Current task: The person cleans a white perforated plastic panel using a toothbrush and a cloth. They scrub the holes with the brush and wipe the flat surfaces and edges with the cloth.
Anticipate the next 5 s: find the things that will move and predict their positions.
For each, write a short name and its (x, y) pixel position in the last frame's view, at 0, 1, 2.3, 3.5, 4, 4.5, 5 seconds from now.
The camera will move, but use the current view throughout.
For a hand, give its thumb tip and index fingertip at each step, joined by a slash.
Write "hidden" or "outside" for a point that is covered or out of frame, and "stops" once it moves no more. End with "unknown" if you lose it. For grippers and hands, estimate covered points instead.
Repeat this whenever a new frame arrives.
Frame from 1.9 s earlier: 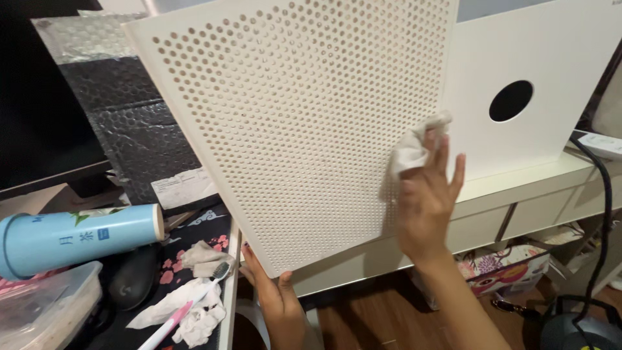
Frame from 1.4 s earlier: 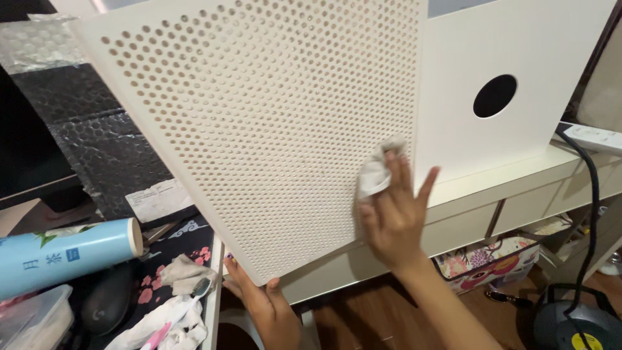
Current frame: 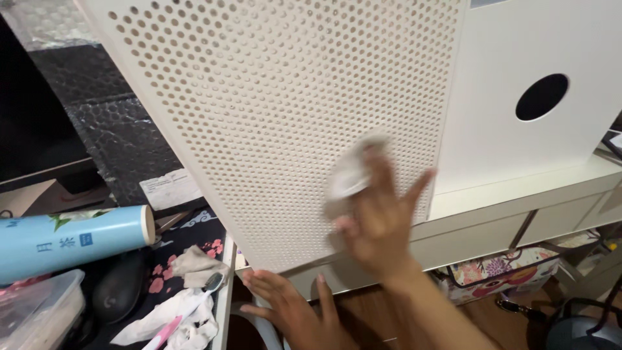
white cleaning cloth: (352, 172) (406, 129) (417, 207) (444, 210) (433, 226) (434, 218) (428, 221)
left hand: (320, 276)/(256, 273) (357, 301)/(330, 280) (358, 305)/(338, 283) (304, 313)/(259, 293) (352, 304)/(339, 278) (399, 286)/(384, 250) (395, 284)/(384, 245)
right hand: (347, 226)/(351, 185) (406, 174)/(401, 139) (416, 227)/(411, 222) (451, 215)/(446, 203) (432, 235)/(434, 227) (435, 225)/(450, 217) (432, 219)/(436, 208)

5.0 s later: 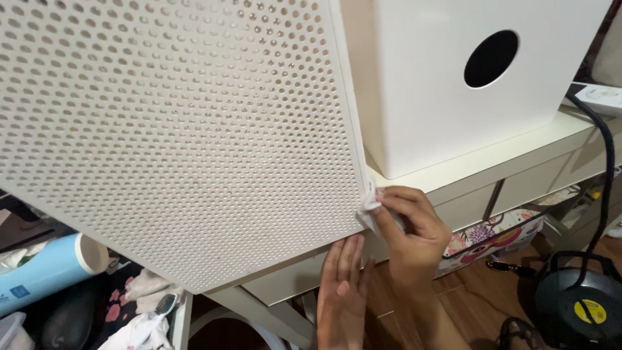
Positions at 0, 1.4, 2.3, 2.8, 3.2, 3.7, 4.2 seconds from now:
white cleaning cloth: (372, 210) (373, 230) (405, 269) (360, 335) (337, 345) (335, 347) outside
left hand: (343, 281)/(339, 237) (342, 287)/(340, 233) (344, 310)/(341, 272) (337, 347)/(332, 342) outside outside/(313, 327) outside/(291, 341)
right hand: (377, 208)/(379, 196) (378, 221)/(381, 212) (419, 263)/(408, 245) (396, 321)/(373, 308) (371, 328)/(368, 331) (359, 343)/(352, 324) (366, 346)/(359, 340)

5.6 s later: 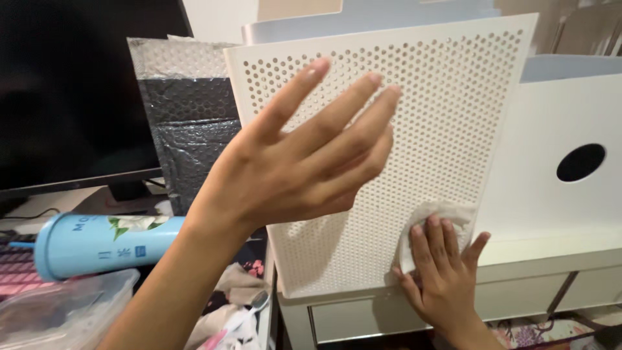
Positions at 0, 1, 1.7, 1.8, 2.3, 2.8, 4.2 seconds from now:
white cleaning cloth: (437, 228) (402, 226) (416, 165) (374, 160) (401, 158) (374, 210) (318, 139)
white perforated plastic panel: (384, 165) (355, 141) (351, 145) (349, 146) (350, 153) (313, 144) (300, 153)
left hand: (350, 173)/(373, 126) (324, 123)/(280, 72) (331, 136)/(282, 84) (331, 141)/(283, 83) (312, 133)/(289, 92) (299, 135)/(276, 80) (288, 142)/(259, 57)
right hand: (401, 268)/(418, 227) (362, 275)/(383, 215) (366, 223)/(399, 165) (327, 228)/(355, 168) (344, 220)/(384, 159) (331, 255)/(360, 196) (294, 212)/(320, 145)

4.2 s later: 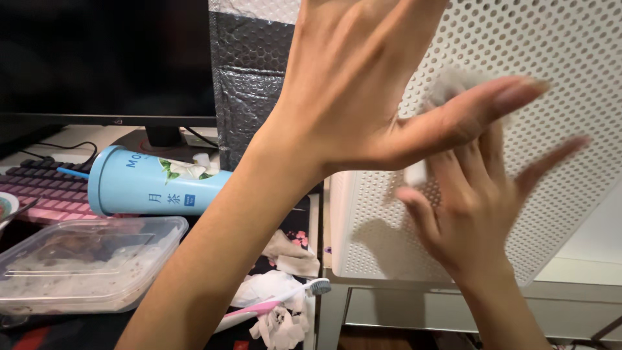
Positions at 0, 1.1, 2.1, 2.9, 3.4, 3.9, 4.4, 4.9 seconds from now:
white cleaning cloth: (452, 112) (519, 134) (487, 118) (411, 204) (488, 189) (489, 249) (398, 266) (402, 262)
white perforated plastic panel: (476, 126) (543, 147) (554, 138) (521, 127) (517, 126) (515, 132) (507, 133) (499, 135)
left hand: (466, 108)/outside (538, 86)/outside (517, 103)/outside (451, 101)/outside (447, 101)/outside (445, 93)/(421, 37) (452, 87)/(434, 17) (393, 261)/(416, 216)
right hand: (408, 200)/(437, 121) (454, 192)/(489, 115) (408, 197)/(446, 119) (368, 259)/(395, 199) (424, 241)/(456, 186) (437, 284)/(466, 231) (372, 309)/(386, 260) (375, 304)/(394, 257)

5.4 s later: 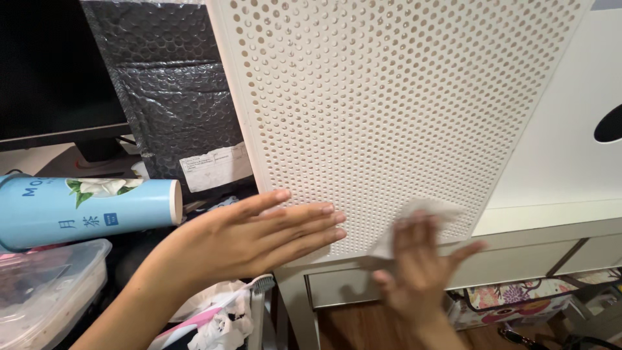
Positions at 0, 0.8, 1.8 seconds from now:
white cleaning cloth: (416, 224) (379, 237) (414, 228)
left hand: (290, 270)/(341, 232) (292, 246)/(339, 229) (285, 247)/(333, 240)
right hand: (376, 271)/(398, 215) (352, 280)/(370, 229) (381, 276)/(401, 226)

